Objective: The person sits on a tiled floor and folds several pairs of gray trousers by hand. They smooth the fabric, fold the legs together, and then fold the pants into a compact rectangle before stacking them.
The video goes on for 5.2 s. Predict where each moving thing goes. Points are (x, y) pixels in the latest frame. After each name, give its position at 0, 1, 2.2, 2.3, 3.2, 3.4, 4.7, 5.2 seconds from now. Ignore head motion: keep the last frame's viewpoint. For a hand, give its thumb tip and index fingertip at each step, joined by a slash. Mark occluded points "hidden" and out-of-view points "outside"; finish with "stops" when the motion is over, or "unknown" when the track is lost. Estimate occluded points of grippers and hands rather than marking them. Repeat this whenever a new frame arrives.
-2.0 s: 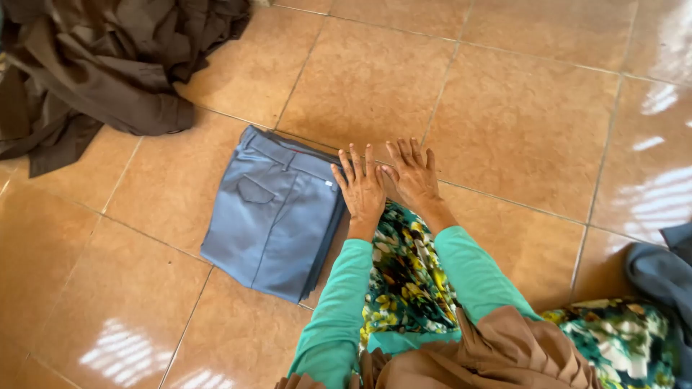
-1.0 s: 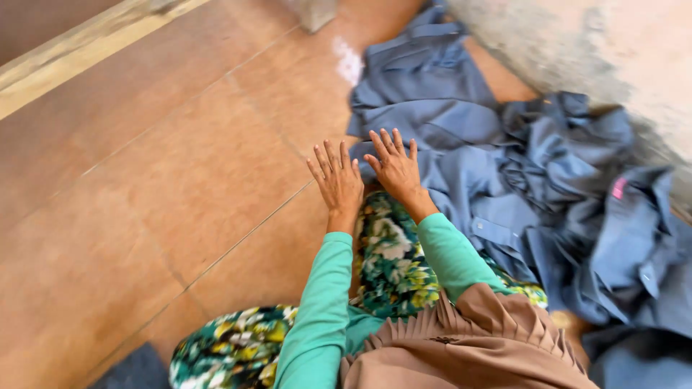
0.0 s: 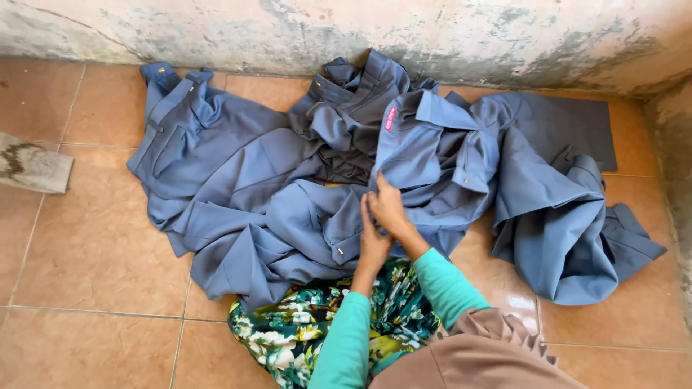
gray-blue trousers: (432, 157) (358, 179) (362, 181) (369, 177) (302, 193) (286, 206) outside outside
left hand: (400, 229)/(361, 195) (313, 182)/(293, 199) (244, 218)/(230, 198) (243, 213)/(233, 200) (143, 313)/(148, 316) (162, 354)/(168, 351) outside outside
right hand: (372, 192)/(377, 172) (308, 134)/(318, 125) (250, 209)/(255, 203) (267, 211)/(267, 202) (251, 229)/(256, 233) (243, 253)/(247, 252) outside (209, 385)/(205, 387)

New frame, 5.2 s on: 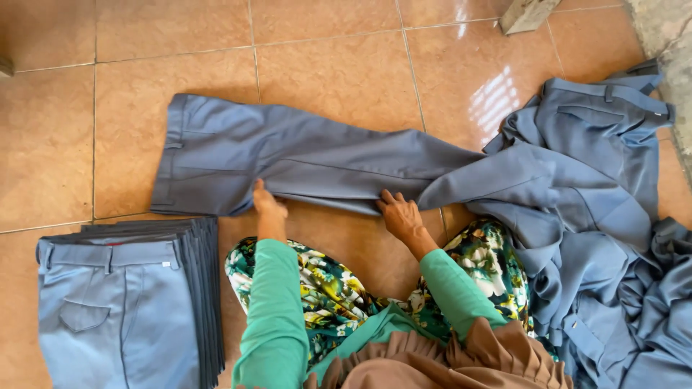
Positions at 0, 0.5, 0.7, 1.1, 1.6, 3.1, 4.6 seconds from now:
gray-blue trousers: (341, 162) (283, 166) (283, 169) (288, 170) (286, 176) (285, 181) (296, 185)
left hand: (257, 178)/(262, 192) (258, 197)/(228, 205) (311, 211)/(293, 218) (307, 186)/(307, 194) (290, 201)/(294, 203) (301, 212)/(300, 223) (337, 237)/(335, 234)
right hand: (389, 212)/(382, 207) (391, 220)/(379, 203) (426, 211)/(430, 197) (402, 195)/(408, 181) (460, 182)/(467, 165) (457, 212)/(460, 217) (446, 211)/(463, 209)

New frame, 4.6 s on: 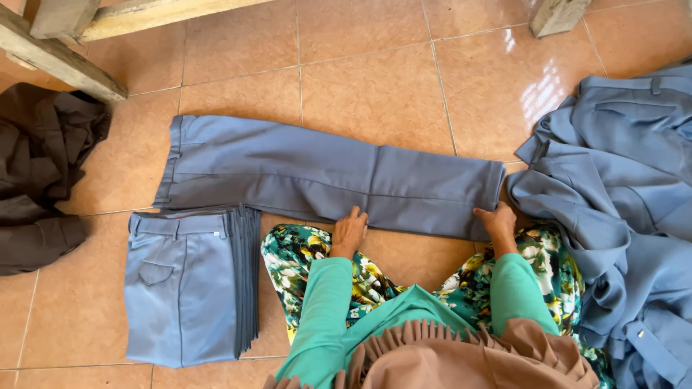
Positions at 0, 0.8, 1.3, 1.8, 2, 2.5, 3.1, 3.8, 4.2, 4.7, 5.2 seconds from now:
gray-blue trousers: (330, 178) (354, 176) (358, 173) (368, 172) (392, 179) (349, 175) (353, 176) (354, 176) (360, 174) (426, 174) (392, 175)
left hand: (366, 227)/(364, 225) (322, 211)/(322, 203) (318, 205)/(319, 205) (404, 209)/(402, 194) (447, 229)/(450, 211) (339, 204)/(340, 206) (355, 200)/(345, 188) (359, 194)/(354, 186) (367, 209)/(369, 197) (418, 194)/(421, 187) (347, 188)/(341, 185)
right hand: (474, 205)/(494, 205) (524, 187)/(538, 170) (524, 186)/(536, 169) (543, 172)/(545, 159) (541, 157)/(544, 137) (363, 197)/(374, 168) (459, 208)/(477, 202) (471, 206)/(478, 208) (474, 193)/(484, 183) (487, 141)/(504, 120) (421, 194)/(425, 183)

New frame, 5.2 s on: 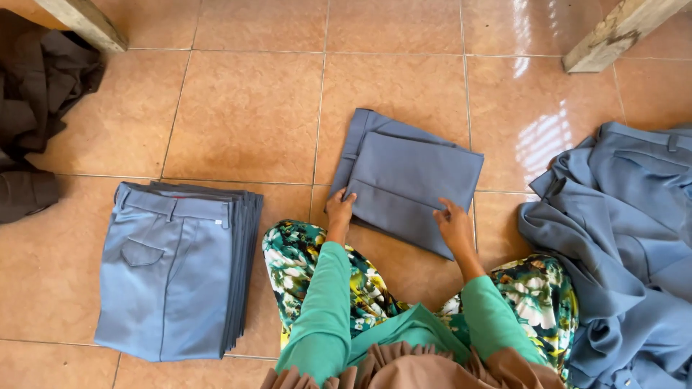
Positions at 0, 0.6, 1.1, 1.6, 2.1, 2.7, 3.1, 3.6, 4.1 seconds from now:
gray-blue trousers: (405, 184) (407, 182) (395, 190) (405, 169) (416, 173) (415, 175) (409, 190) (409, 200) (365, 185)
left hand: (355, 189)/(348, 185) (358, 206)/(336, 195) (366, 207)/(362, 200) (437, 149)/(424, 135) (404, 225)/(401, 234) (415, 220)/(406, 221) (412, 242)/(400, 240) (415, 246)/(400, 244) (338, 213)/(337, 200)
right hand: (434, 210)/(439, 199) (431, 242)/(444, 221) (439, 244)/(436, 216) (429, 229)/(436, 218) (435, 232)/(442, 230) (422, 236)/(427, 240) (463, 199)/(465, 203) (456, 201)/(459, 206) (433, 138)/(442, 131)

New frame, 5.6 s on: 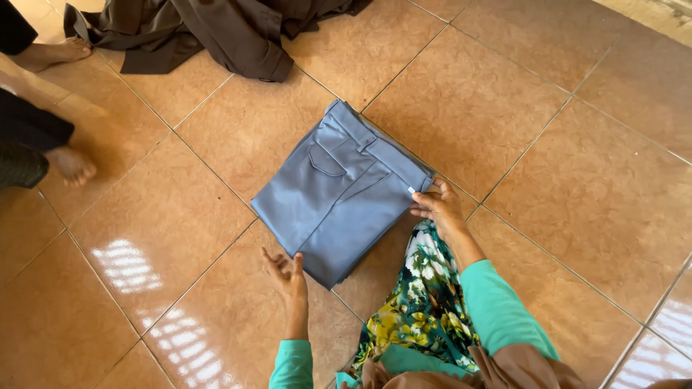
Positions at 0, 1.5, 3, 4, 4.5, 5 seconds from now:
gray-blue trousers: (341, 192) (361, 208) hidden hidden hidden hidden
left hand: (302, 254)/(266, 245) (533, 246)/(537, 224) outside outside outside (661, 372)/(671, 353)
right hand: (414, 193)/(429, 178) (544, 252)/(567, 239) outside outside outside outside

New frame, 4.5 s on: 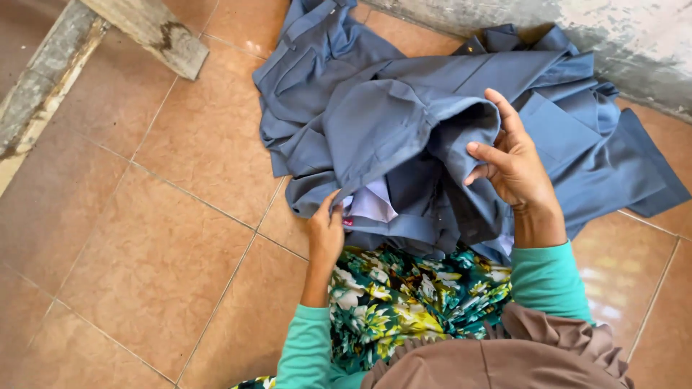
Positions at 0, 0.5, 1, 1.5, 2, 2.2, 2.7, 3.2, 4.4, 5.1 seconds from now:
gray-blue trousers: (443, 135) (396, 143) (366, 161) (319, 193) (317, 213) (324, 204) (301, 219) (253, 257) (232, 261) (226, 269)
left hand: (338, 207)/(342, 192) (275, 264)/(262, 246) (273, 226)/(278, 220) (226, 290)/(234, 293) (229, 303)/(236, 305) (230, 305)/(240, 303) (211, 311)/(197, 328) outside (228, 347)/(226, 334) (195, 372)/(193, 371)
right hand: (470, 145)/(489, 95) (288, 207)/(274, 175) (335, 232)/(299, 220) (232, 239)/(207, 232) (209, 281)/(200, 272) (261, 295)/(253, 290) (260, 306)/(253, 308) (255, 310)/(258, 309) (257, 278)/(258, 275) (267, 287)/(269, 282)

